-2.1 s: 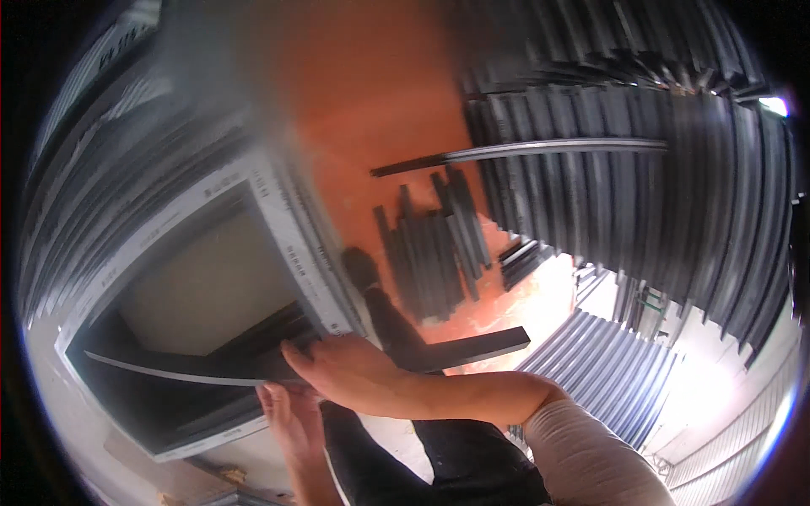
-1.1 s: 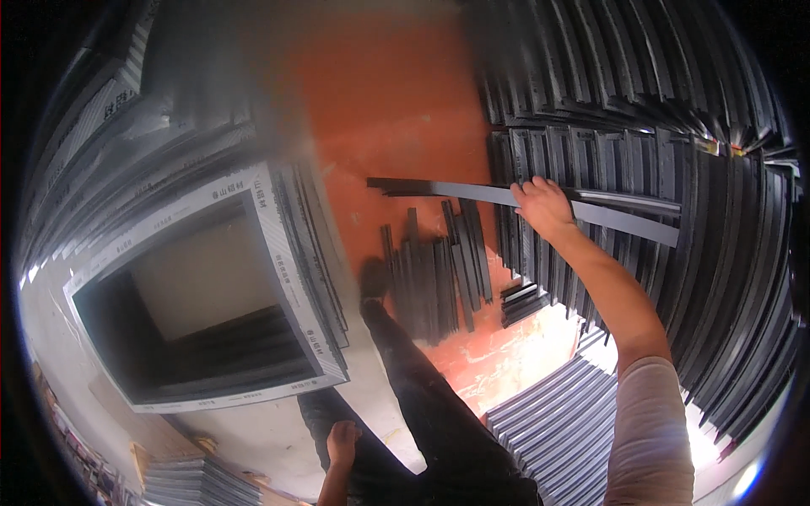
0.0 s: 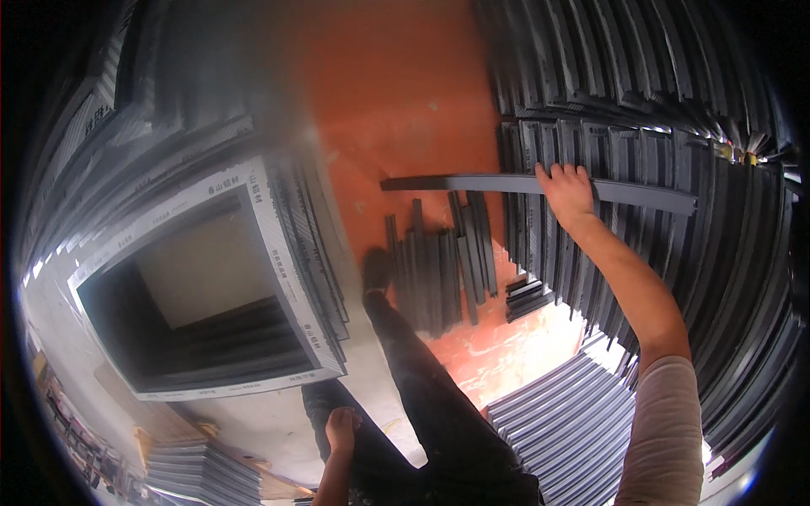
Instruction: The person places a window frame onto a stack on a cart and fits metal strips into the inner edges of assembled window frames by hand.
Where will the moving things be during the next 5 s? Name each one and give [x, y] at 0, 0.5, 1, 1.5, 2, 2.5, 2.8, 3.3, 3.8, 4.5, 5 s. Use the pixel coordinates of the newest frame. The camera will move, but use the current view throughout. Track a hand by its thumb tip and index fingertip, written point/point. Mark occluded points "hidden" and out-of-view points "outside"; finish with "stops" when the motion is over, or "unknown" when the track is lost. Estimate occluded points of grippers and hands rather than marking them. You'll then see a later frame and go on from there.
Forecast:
long grey metal strip: [544, 185] [492, 203] stops
long grey metal strip: hidden hidden hidden hidden hidden hidden hidden hidden [194, 436] [205, 395] [221, 385]
left hand: [345, 412]/[351, 412] [360, 429]/[360, 425] [279, 469]/[268, 450] [173, 478]/[166, 452] [176, 494]/[173, 469] outside/[272, 496] outside/[317, 494] [324, 503]/[333, 495] [325, 475]/[314, 476] [318, 466]/[303, 465] [315, 460]/[300, 457]
right hand: [551, 185]/[544, 168] [427, 424]/[436, 385] [353, 468]/[369, 440] unknown

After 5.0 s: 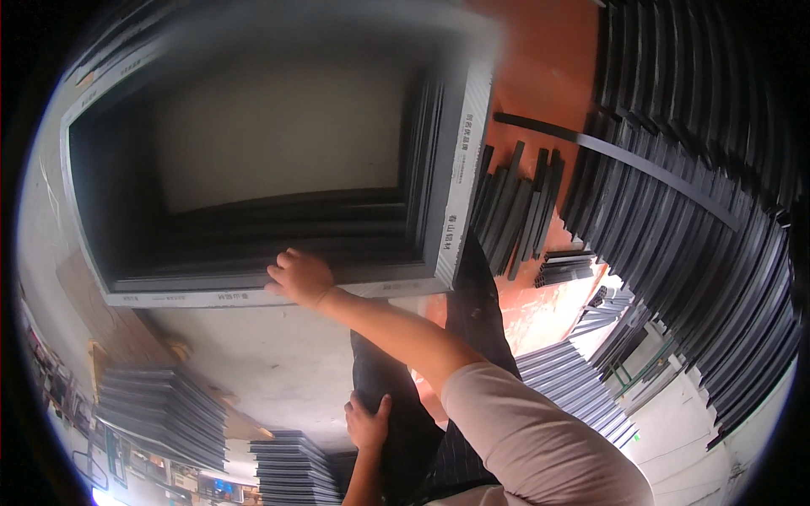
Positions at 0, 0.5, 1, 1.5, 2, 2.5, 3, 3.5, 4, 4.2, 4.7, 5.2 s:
long grey metal strip: [266, 278] [267, 275] [224, 298] [219, 324] [112, 406] [203, 348] [212, 310] [253, 295] [270, 289] [272, 290] [257, 291] hidden
left hand: [388, 399]/[356, 394] [390, 392]/[356, 387] [386, 417]/[354, 413] [322, 376]/[313, 371] [119, 411]/[122, 415] [219, 353]/[202, 325] [217, 315]/[201, 293] [211, 289]/[207, 289] [221, 298]/[214, 277] [212, 305]/[204, 273] [242, 311]/[214, 283] [320, 409]/[309, 395]
right hand: [272, 287]/[276, 274] [273, 282]/[277, 272] [265, 303]/[264, 292] [270, 331]/[265, 310] [223, 403]/[205, 393] [394, 356]/[372, 320] [353, 317]/[351, 289] [348, 300]/[347, 279] [373, 292]/[370, 275] [371, 294]/[371, 275] [387, 294]/[384, 279] unknown

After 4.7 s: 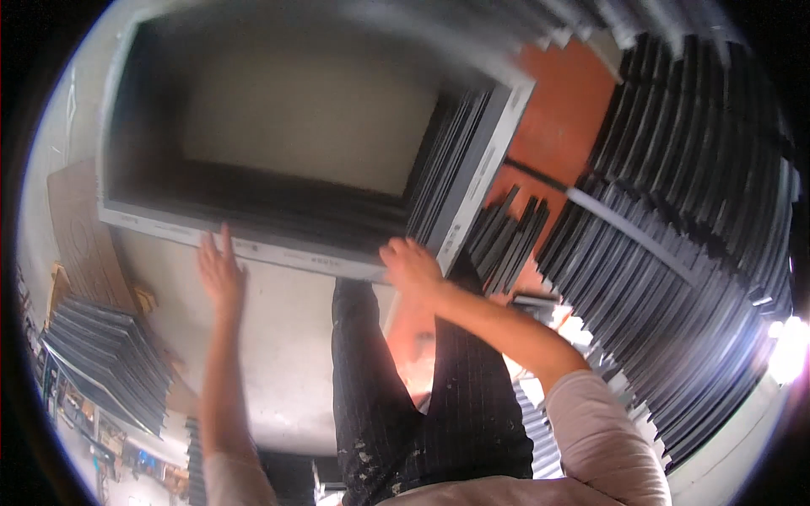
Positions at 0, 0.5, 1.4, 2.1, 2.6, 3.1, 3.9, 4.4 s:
left hand: [237, 263]/[222, 226] [297, 374]/[285, 361] [357, 410]/[354, 397] [329, 440]/[334, 427] unknown

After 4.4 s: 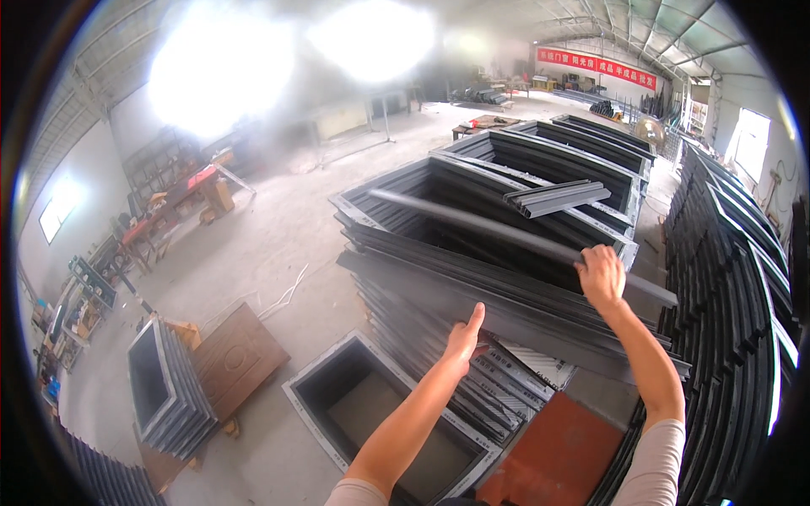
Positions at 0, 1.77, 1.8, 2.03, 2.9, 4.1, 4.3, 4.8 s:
long grey metal strip: [532, 240] [415, 396] [417, 395] [425, 405] [434, 409] hidden hidden hidden
window frame with white printed film: [386, 424] [386, 424] [386, 424] [386, 424] [386, 424] [377, 426] [380, 430] [352, 447]
left hand: [479, 305]/[479, 320] [423, 406]/[429, 412] [425, 406]/[430, 413] [427, 405]/[431, 410] [440, 400]/[443, 405] [382, 477]/[370, 482] [382, 480]/[370, 488] [299, 489]/[307, 496]
right hand: [579, 267]/[585, 258] [443, 435]/[449, 427] [445, 435]/[450, 427] [437, 449]/[440, 443] [465, 466]/[466, 461] [454, 425]/[464, 406] [452, 425]/[460, 411] [426, 455]/[440, 440]

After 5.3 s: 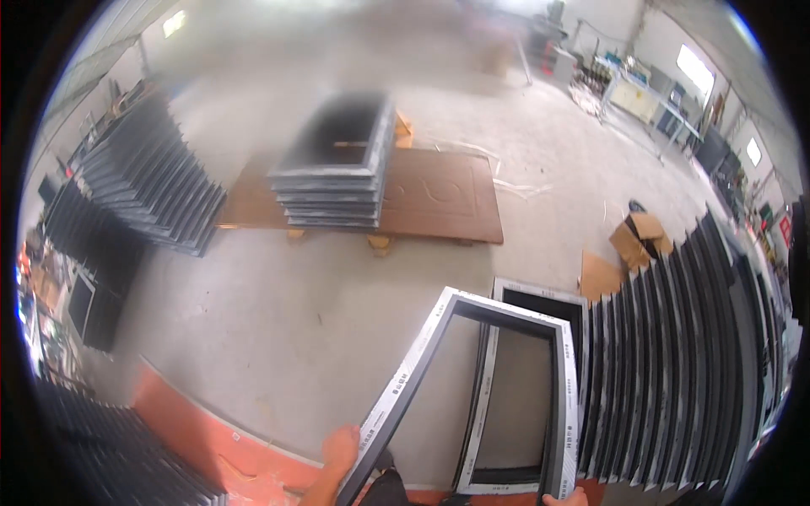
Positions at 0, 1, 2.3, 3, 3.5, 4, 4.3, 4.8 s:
window frame with white printed film: [468, 417] [344, 191] [340, 107] [341, 108] [343, 106] [367, 108] stops
left hand: [356, 427]/[353, 436] [224, 220]/[227, 233] [279, 115]/[278, 123] [280, 147]/[273, 142] [303, 165]/[312, 153] [321, 169]/[321, 163] [364, 220]/[363, 221] [408, 250]/[402, 252]
right hand: [552, 495]/[566, 497] [418, 218]/[451, 218] [375, 109]/[391, 109] [374, 150]/[391, 150] [339, 197]/[343, 209] [337, 273]/[336, 284] [311, 365]/[310, 367] [322, 361]/[318, 360]

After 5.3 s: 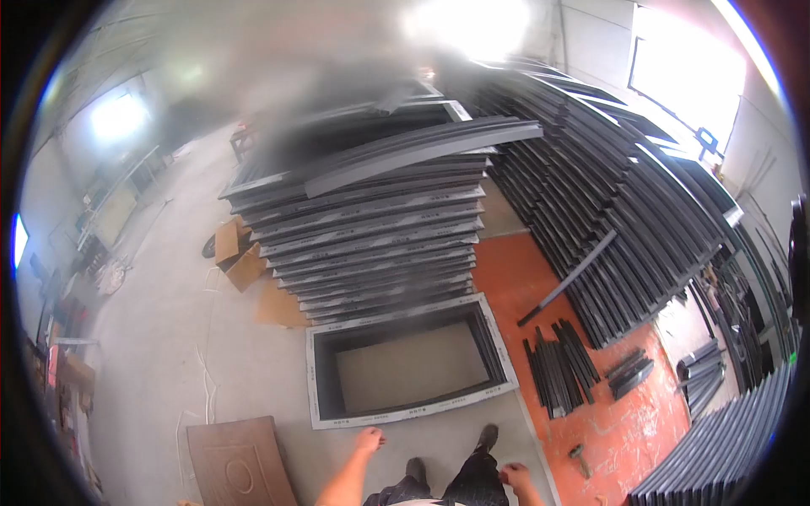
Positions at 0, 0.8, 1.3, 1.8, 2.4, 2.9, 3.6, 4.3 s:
left hand: [378, 431]/[381, 433] [417, 434]/[418, 437] [375, 414]/[378, 416] [366, 412]/[367, 415] [499, 433]/[493, 434] [556, 478]/[546, 491] [496, 433]/[499, 438] [471, 407]/[475, 404]
right hand: [502, 468]/[501, 469] [535, 339]/[533, 343] [521, 397]/[521, 402] [502, 402]/[505, 403] [561, 408]/[564, 406] [597, 441]/[599, 442] [531, 391]/[531, 394] [511, 376]/[509, 381]

